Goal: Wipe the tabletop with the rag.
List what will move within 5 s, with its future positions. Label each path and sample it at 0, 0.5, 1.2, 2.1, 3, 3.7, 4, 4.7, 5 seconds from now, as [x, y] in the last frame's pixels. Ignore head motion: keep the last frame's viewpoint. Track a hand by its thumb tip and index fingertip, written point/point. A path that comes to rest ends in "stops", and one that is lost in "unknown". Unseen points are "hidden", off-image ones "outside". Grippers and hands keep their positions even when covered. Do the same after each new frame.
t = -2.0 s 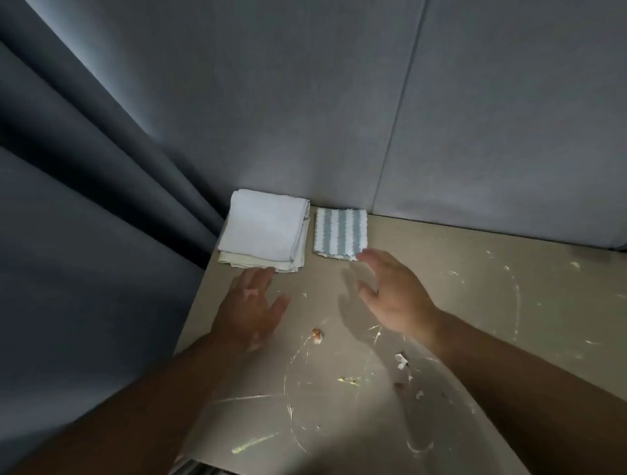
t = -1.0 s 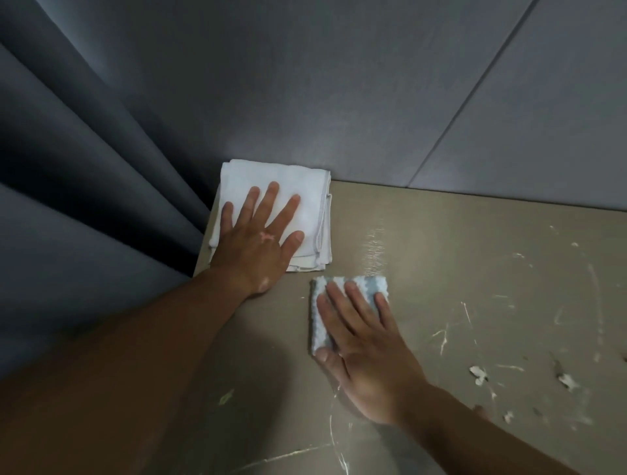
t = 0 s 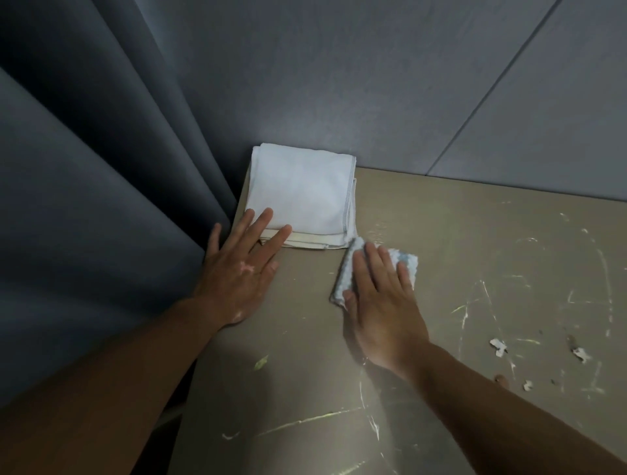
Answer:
blue and white striped rag: [374, 277] [309, 308] [273, 279] [230, 410] [283, 455] outside outside outside outside
left hand: [272, 259]/[285, 227] [239, 280]/[250, 248] [208, 310]/[216, 271] [203, 316]/[215, 284] [255, 329]/[253, 294] [280, 336]/[275, 296] [280, 339]/[275, 301] outside/[426, 450] outside
right hand: [349, 289]/[357, 257] [290, 332]/[289, 287] [250, 295]/[258, 250] [196, 442]/[208, 378] outside/[262, 413] outside/[423, 442] outside/[367, 447] outside outside

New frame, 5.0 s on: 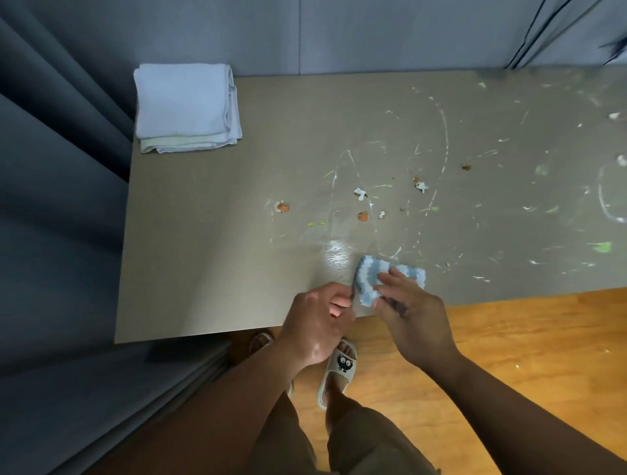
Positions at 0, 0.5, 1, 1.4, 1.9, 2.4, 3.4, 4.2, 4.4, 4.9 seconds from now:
blue and white striped rag: [389, 282] [337, 294] [268, 302] [254, 286] [251, 261] [310, 238] [374, 165] [388, 122] [394, 123] [387, 135]
brown and white eggshell piece: [282, 207] [282, 207] [282, 207] [282, 207] [282, 207] [337, 197] [403, 148] hidden hidden hidden
left hand: [355, 310]/[355, 294] [332, 292]/[335, 289] [224, 276]/[213, 291] [220, 241]/[221, 237] [170, 217]/[169, 196] [221, 205]/[223, 185] [286, 153]/[278, 127] [284, 153]/[278, 128] [285, 152]/[278, 129] [306, 132]/[297, 111]
right hand: [378, 303]/[373, 289] [328, 292]/[334, 292] [307, 264]/[312, 274] [300, 273]/[304, 261] [212, 271]/[204, 238] [280, 215]/[298, 188] [349, 138]/[369, 119] [364, 95]/[384, 77] [373, 96]/[397, 82] [363, 104]/[384, 85]

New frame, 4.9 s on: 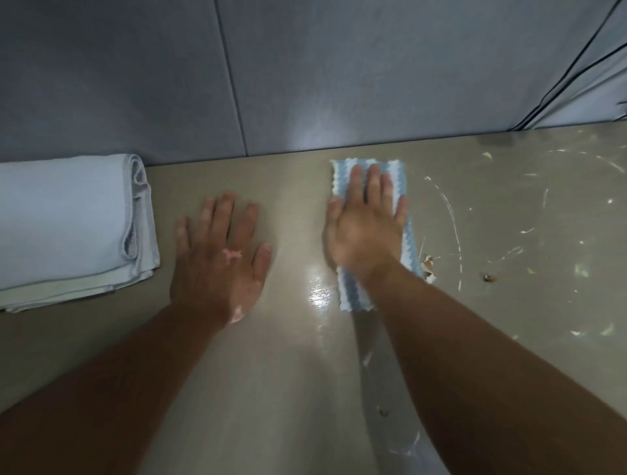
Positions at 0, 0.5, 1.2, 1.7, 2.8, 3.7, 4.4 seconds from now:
blue and white striped rag: [375, 233] [415, 225] [442, 290] [469, 252] [390, 315] [479, 411] [402, 460]
left hand: [260, 243]/[245, 210] [268, 240]/[246, 203] [273, 248]/[252, 213] [282, 256]/[257, 219] [269, 252]/[260, 216] [290, 276]/[273, 231] [352, 304]/[340, 257]
right hand: [339, 195]/[365, 165] [393, 183]/[428, 169] [413, 246]/[444, 219] [447, 208]/[482, 195] [353, 272]/[370, 235] [448, 355]/[465, 316] [353, 439]/[369, 384]

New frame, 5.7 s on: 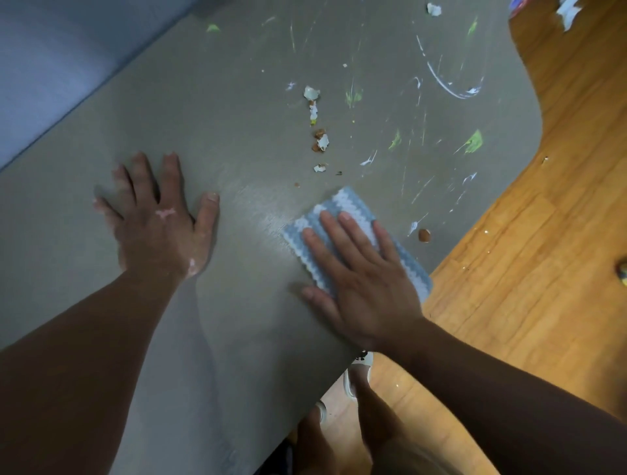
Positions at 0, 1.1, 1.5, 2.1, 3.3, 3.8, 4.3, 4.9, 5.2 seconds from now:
blue and white striped rag: [357, 262] [331, 144] [337, 255] [400, 158] [412, 220] [458, 165] [509, 130] [374, 213] [375, 131]
left hand: [206, 193]/[163, 159] [208, 177]/[178, 146] [211, 173]/[177, 145] [267, 173]/[231, 142] [273, 163]/[232, 138] [282, 138]/[238, 111] [284, 132]/[238, 107] [276, 121]/[243, 90] [272, 106]/[239, 75]
right hand: [305, 286]/[313, 230] [272, 126]/[299, 80] [266, 256]/[286, 197] [335, 147]/[364, 96] [349, 212]/[384, 158] [408, 189]/[417, 131] [458, 93]/[503, 66] [307, 231]/[314, 169] [309, 138]/[322, 81]

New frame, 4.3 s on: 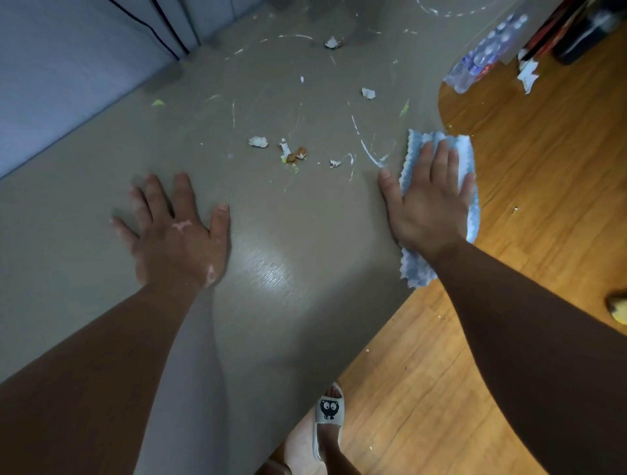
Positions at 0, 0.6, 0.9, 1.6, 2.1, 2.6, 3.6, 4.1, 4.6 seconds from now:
blue and white striped rag: [440, 206] [304, 287] [307, 204] [255, 251] [286, 141] [246, 202] [260, 156] [267, 96] [298, 60]
left hand: [216, 203]/[175, 176] [211, 191]/[183, 160] [206, 177]/[179, 147] [159, 183]/[132, 158] [144, 173]/[104, 149] [121, 170]/[78, 154] [123, 169]/[82, 152] [196, 119]/[168, 96] [201, 112]/[167, 88]
right hand: [388, 171]/[433, 146] [232, 305]/[246, 239] [240, 210]/[259, 155] [182, 274]/[198, 212] [219, 145]/[240, 96] [179, 230]/[179, 179] [187, 159]/[208, 110] [204, 77]/[226, 39] [245, 27]/[283, 4]

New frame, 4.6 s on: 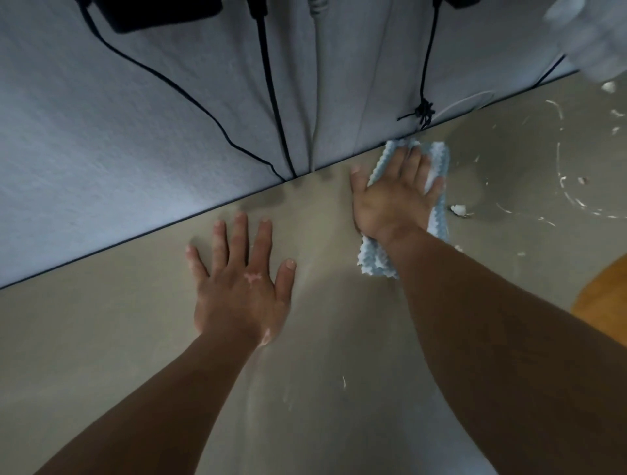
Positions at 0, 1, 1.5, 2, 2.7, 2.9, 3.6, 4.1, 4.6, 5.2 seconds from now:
blue and white striped rag: [405, 208] [447, 252] [372, 396] [529, 360] [549, 410] [547, 378] outside [555, 412] outside outside
left hand: [288, 258]/[262, 215] [289, 256]/[263, 216] [279, 263]/[270, 227] [287, 263]/[273, 223] [291, 266]/[275, 228] [291, 265]/[275, 226] [292, 289]/[282, 246] [294, 295]/[281, 248] [360, 401]/[324, 340] outside
right hand: [361, 167]/[408, 149] [389, 205]/[444, 186] [303, 367]/[331, 313] [462, 305]/[507, 274] [475, 366]/[506, 314] [497, 349]/[526, 299] outside/[379, 431] [533, 370]/[548, 328] outside/[619, 406] outside

